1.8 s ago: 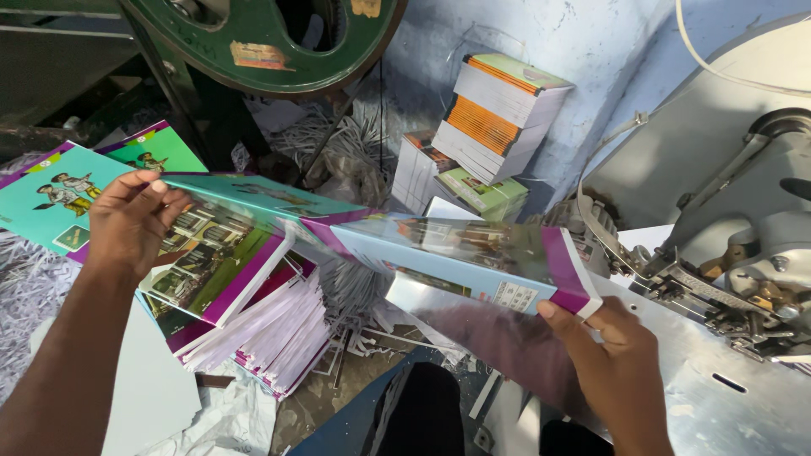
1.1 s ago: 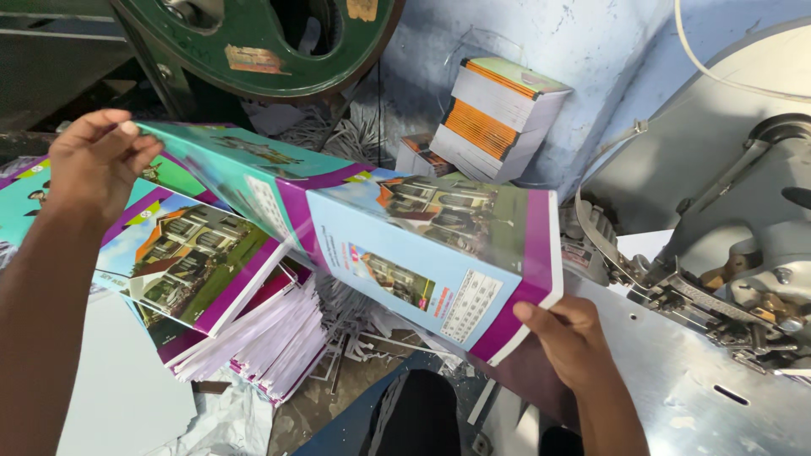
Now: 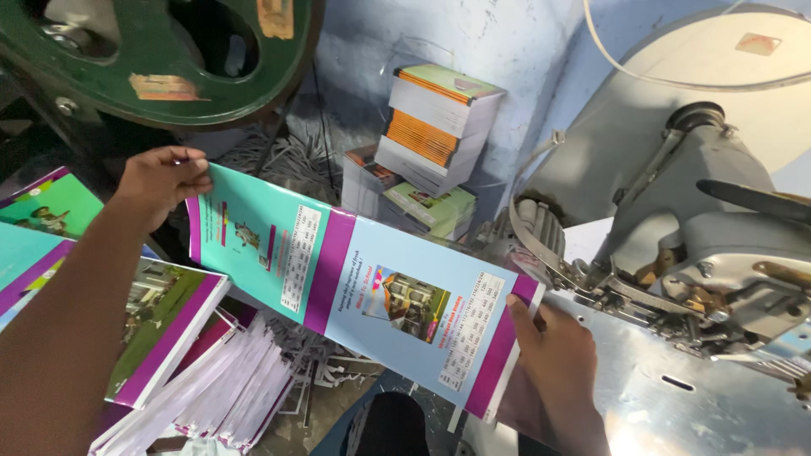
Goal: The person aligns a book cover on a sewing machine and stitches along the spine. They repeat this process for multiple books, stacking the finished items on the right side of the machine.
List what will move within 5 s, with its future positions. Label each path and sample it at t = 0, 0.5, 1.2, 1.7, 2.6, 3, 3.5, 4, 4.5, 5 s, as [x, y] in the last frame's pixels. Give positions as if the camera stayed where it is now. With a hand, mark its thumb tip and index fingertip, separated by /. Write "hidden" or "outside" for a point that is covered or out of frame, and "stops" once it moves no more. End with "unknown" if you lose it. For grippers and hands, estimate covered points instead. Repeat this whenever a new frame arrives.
long teal and blue notebook with purple stripes: [331, 270] [380, 296] [445, 318] [470, 324] [481, 335] [490, 338] [517, 354] [546, 366] [560, 372] [601, 390]
left hand: [200, 164]/[201, 159] [260, 191]/[262, 186] [329, 206]/[329, 201] [348, 209]/[349, 204] [359, 217]/[359, 212] [364, 221]/[355, 209] [390, 238]/[383, 227] [412, 244]/[404, 231] [425, 248]/[420, 235] [457, 262]/[449, 246]
right hand: [513, 306]/[524, 320] [563, 330]/[588, 363] [652, 364]/[677, 398] [687, 368]/[713, 341] [700, 385]/[724, 345] [710, 387]/[736, 350] [747, 408]/[771, 383] [795, 421]/outside [760, 399]/[790, 386] [716, 385]/[736, 346]

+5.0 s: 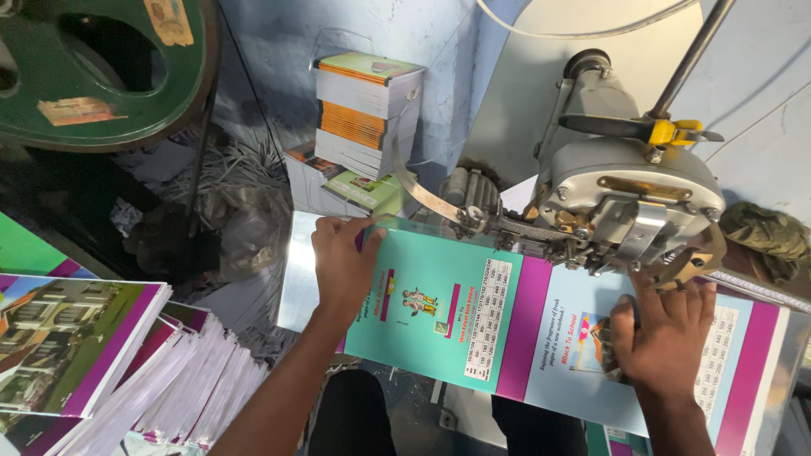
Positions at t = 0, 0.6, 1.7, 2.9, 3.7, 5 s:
long teal and blue notebook with purple stripes: [523, 328] [533, 327] [593, 348] [626, 351] [678, 364] [745, 378]
left hand: [381, 234]/[372, 221] [388, 234]/[379, 219] [432, 276]/[428, 251] [463, 279]/[460, 253] [506, 292]/[503, 267] [550, 308]/[549, 276]
right hand: [622, 304]/[634, 266] [631, 303]/[644, 264] [621, 307]/[636, 270] [618, 301]/[634, 265] [635, 310]/[649, 273] [595, 300]/[620, 264]

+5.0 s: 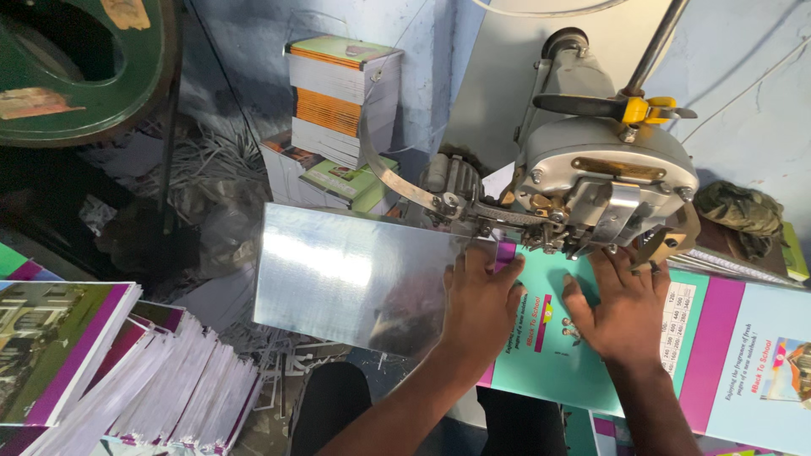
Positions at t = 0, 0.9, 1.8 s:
long teal and blue notebook with purple stripes: [710, 355] [735, 357] [763, 374]
left hand: [524, 293]/[522, 261] [534, 306]/[533, 266] [557, 313]/[556, 273]
right hand: [569, 284]/[593, 247] [593, 286]/[619, 250] [678, 327]/[681, 265]

